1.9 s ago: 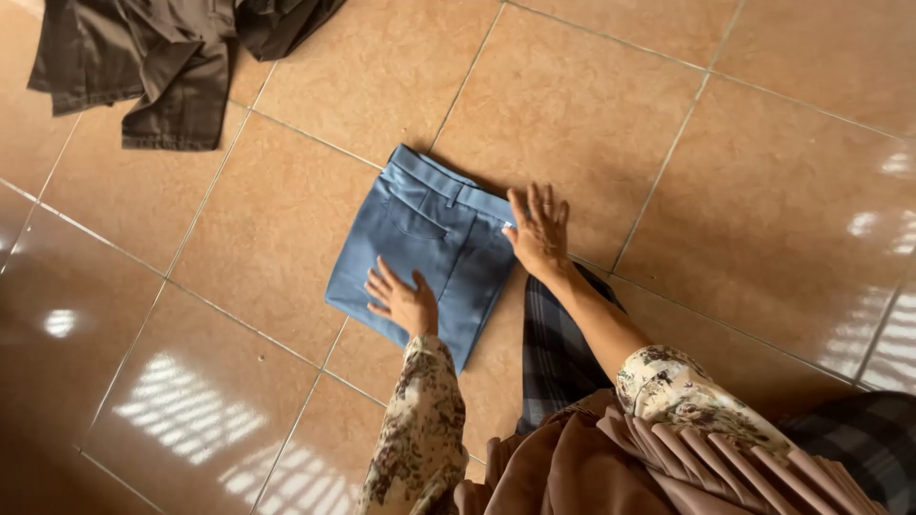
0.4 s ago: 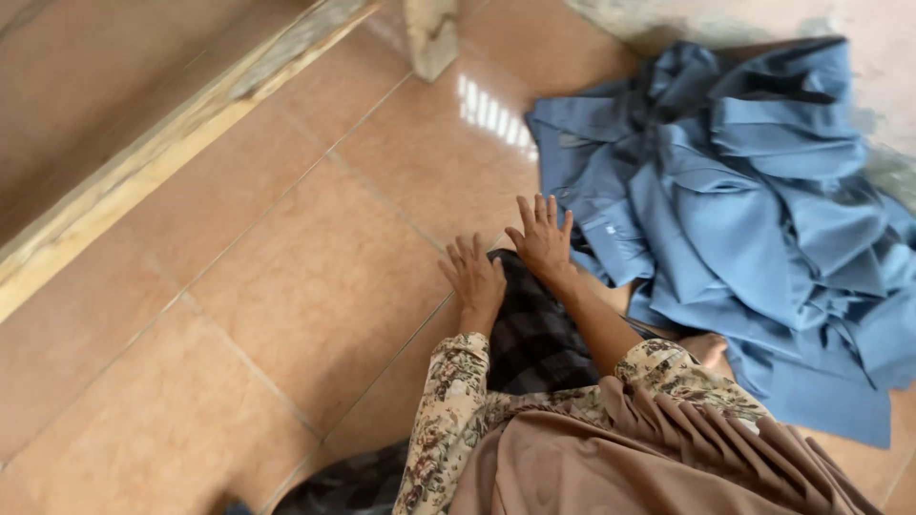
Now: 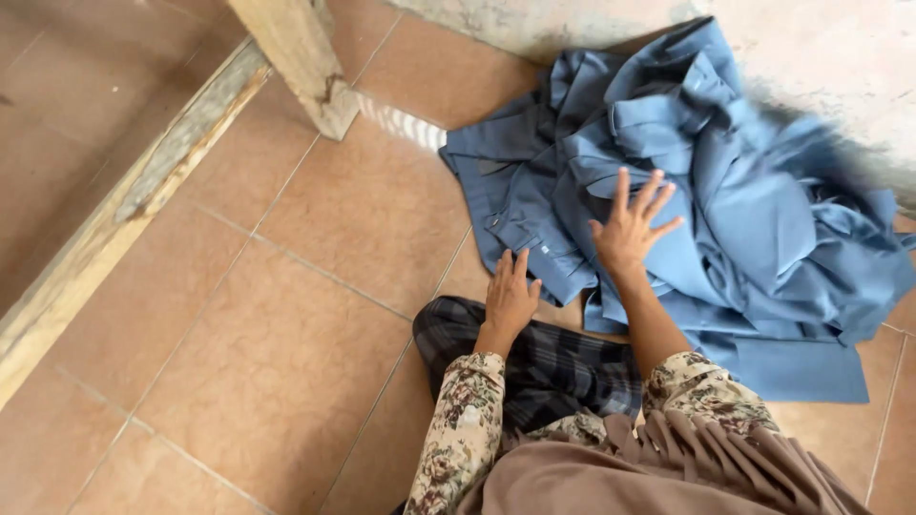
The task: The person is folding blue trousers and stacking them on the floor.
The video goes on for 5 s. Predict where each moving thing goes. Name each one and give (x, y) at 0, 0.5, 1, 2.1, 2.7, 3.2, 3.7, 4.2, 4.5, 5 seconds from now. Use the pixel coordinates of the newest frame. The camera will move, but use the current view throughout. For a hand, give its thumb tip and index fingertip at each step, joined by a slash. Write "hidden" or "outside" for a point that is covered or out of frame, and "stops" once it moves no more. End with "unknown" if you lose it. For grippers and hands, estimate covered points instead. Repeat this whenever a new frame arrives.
blue trousers: (751, 229) (751, 229) (751, 229) (679, 243) (660, 249) (605, 261) (574, 300) (569, 324) (546, 319) (486, 324)
left hand: (538, 283)/(525, 249) (552, 276)/(537, 259) (535, 284)/(528, 281) (513, 237)/(496, 227) (471, 265)/(466, 267) (340, 306)/(342, 304) (383, 407)/(395, 395) (369, 407)/(394, 395) (356, 364)/(366, 377) (234, 378)/(256, 385)
right hand: (594, 229)/(624, 171) (613, 213)/(605, 194) (553, 274)/(533, 244) (579, 250)/(584, 211) (573, 241)/(605, 192) (456, 185)/(447, 168) (416, 371)/(414, 368) (413, 401)/(416, 401) (415, 382)/(389, 387) (428, 412)/(425, 388)

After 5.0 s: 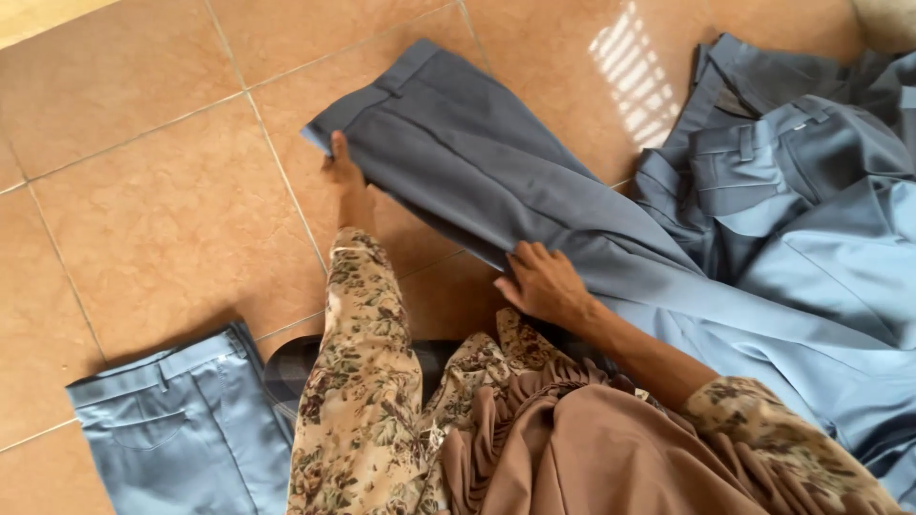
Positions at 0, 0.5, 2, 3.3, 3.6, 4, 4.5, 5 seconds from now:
blue trousers: (601, 243) (501, 230) (346, 211) (341, 183) (343, 193) (350, 193) (342, 199) (401, 157)
left hand: (342, 124)/(349, 146) (208, 298)/(216, 313) (217, 283)/(220, 287) (268, 251)/(261, 236) (310, 270)/(314, 259) (316, 266)/(318, 255) (355, 225)/(350, 207) (481, 177)/(464, 148)
right hand: (502, 279)/(511, 257) (416, 268)/(414, 274) (454, 239)/(434, 221) (479, 78)/(484, 66) (521, 120)/(511, 110) (538, 122)/(533, 92) (518, 159)/(535, 150) (592, 25)/outside

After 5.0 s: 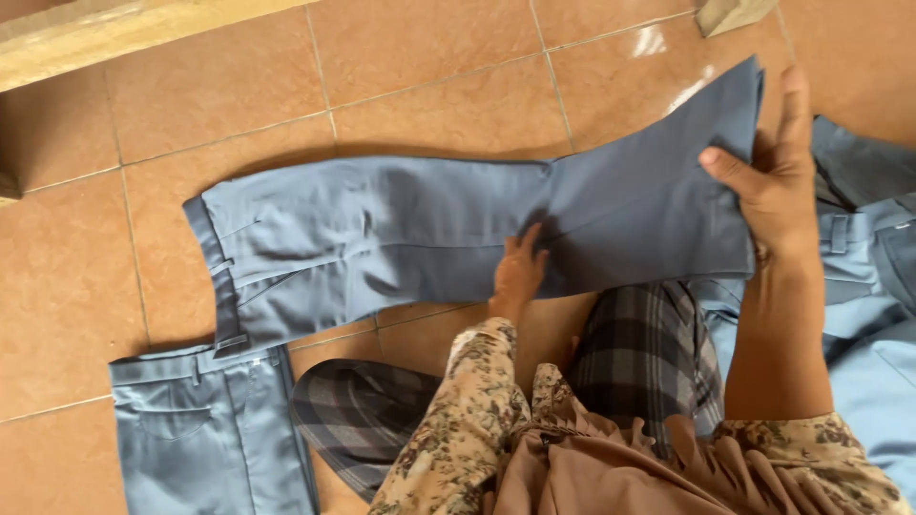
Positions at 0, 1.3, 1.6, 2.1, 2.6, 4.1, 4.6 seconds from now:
blue trousers: (472, 229) (408, 245) (405, 248) (401, 253) (422, 243) (464, 261) (462, 260)
left hand: (543, 256)/(533, 225) (485, 249)/(479, 217) (401, 234)/(382, 212) (430, 219)/(422, 193) (466, 288)/(444, 264) (438, 285)/(421, 264) (438, 284)/(422, 260)
right hand: (707, 166)/(791, 71) (473, 218)/(478, 194) (559, 195)/(581, 170) (552, 195)/(564, 165) (581, 242)/(596, 225) (552, 257)/(577, 242) (505, 197)/(511, 167)

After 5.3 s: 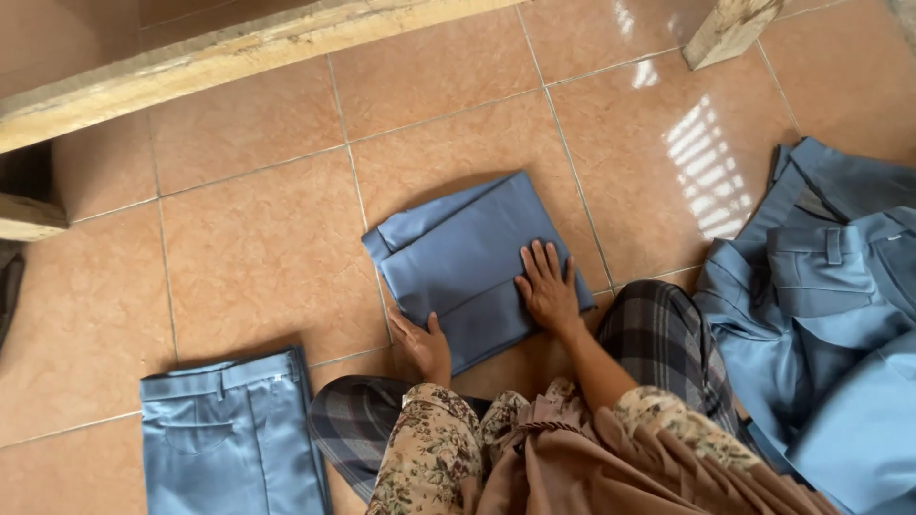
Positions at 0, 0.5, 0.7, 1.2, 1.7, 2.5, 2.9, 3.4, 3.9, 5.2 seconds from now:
blue trousers: (472, 269) (475, 303) (453, 318) (469, 294) (474, 303) (367, 331) (283, 447) (290, 437) (283, 394) (283, 394)
left hand: (431, 315)/(390, 306) (453, 352)/(433, 361) (467, 354)/(434, 347) (514, 368)/(520, 390) (501, 379)/(473, 380) (308, 493)/(286, 463) outside outside (266, 493)/(220, 509) (626, 277)/(615, 238)
right hand: (516, 279)/(524, 248) (546, 358)/(530, 298) (548, 367)/(512, 324) (523, 341)/(530, 334) (524, 291)/(548, 288) (379, 262)/(377, 243) (307, 387)/(321, 350) (333, 388)/(343, 341) (302, 425)/(269, 400) (647, 272)/(681, 238)

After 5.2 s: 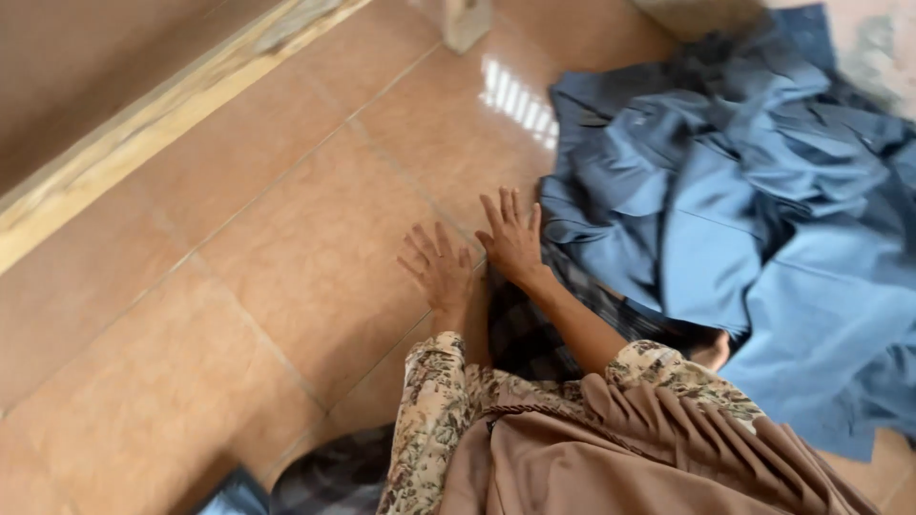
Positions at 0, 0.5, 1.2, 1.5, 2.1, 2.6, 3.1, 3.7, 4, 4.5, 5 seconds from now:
blue trousers: (744, 243) (744, 243) (765, 283) (691, 248) (746, 228) (702, 240) (647, 258) (617, 284) (624, 294) (615, 293) (470, 285)
left hand: (466, 248)/(438, 223) (640, 243)/(632, 206) (583, 225)/(568, 207) (442, 238)/(424, 232) (566, 175)/(600, 121) (510, 297)/(513, 278) (486, 345)/(499, 330) (440, 294)/(437, 294) (422, 288)/(419, 287) (381, 256)/(384, 261) (194, 334)/(186, 334)
right hand: (478, 235)/(484, 195) (733, 190)/(800, 145) (633, 263)/(612, 250) (627, 246)/(608, 230) (640, 207)/(624, 193) (613, 312)/(602, 315) (512, 245)/(517, 231) (470, 301)/(468, 299) (504, 306)/(497, 305) (565, 316)/(570, 296) (427, 302)/(410, 273)

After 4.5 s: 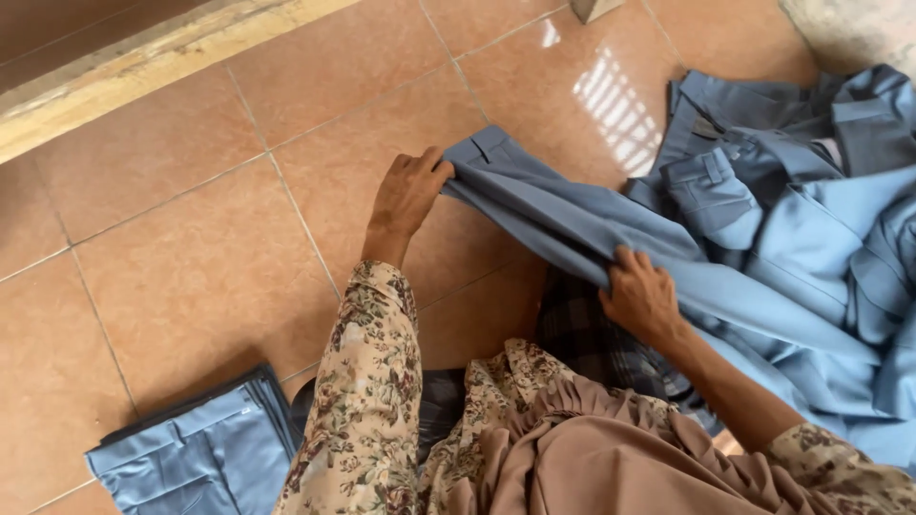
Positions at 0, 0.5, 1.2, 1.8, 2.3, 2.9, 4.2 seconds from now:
blue trousers: (673, 279) (524, 225) (455, 194) (439, 262) (440, 253) (343, 283) (346, 270)
left hand: (440, 168)/(443, 173) (234, 193)/(227, 189) (213, 217)/(215, 199) (214, 395)/(197, 379) (402, 325)/(378, 288) (170, 368)/(185, 363) (296, 327)/(304, 341)
right hand: (604, 293)/(616, 274) (470, 233)/(462, 198) (503, 142)/(499, 141) (428, 326)/(418, 319) (417, 303)/(411, 306) (462, 318)/(436, 291) (483, 137)/(495, 118)

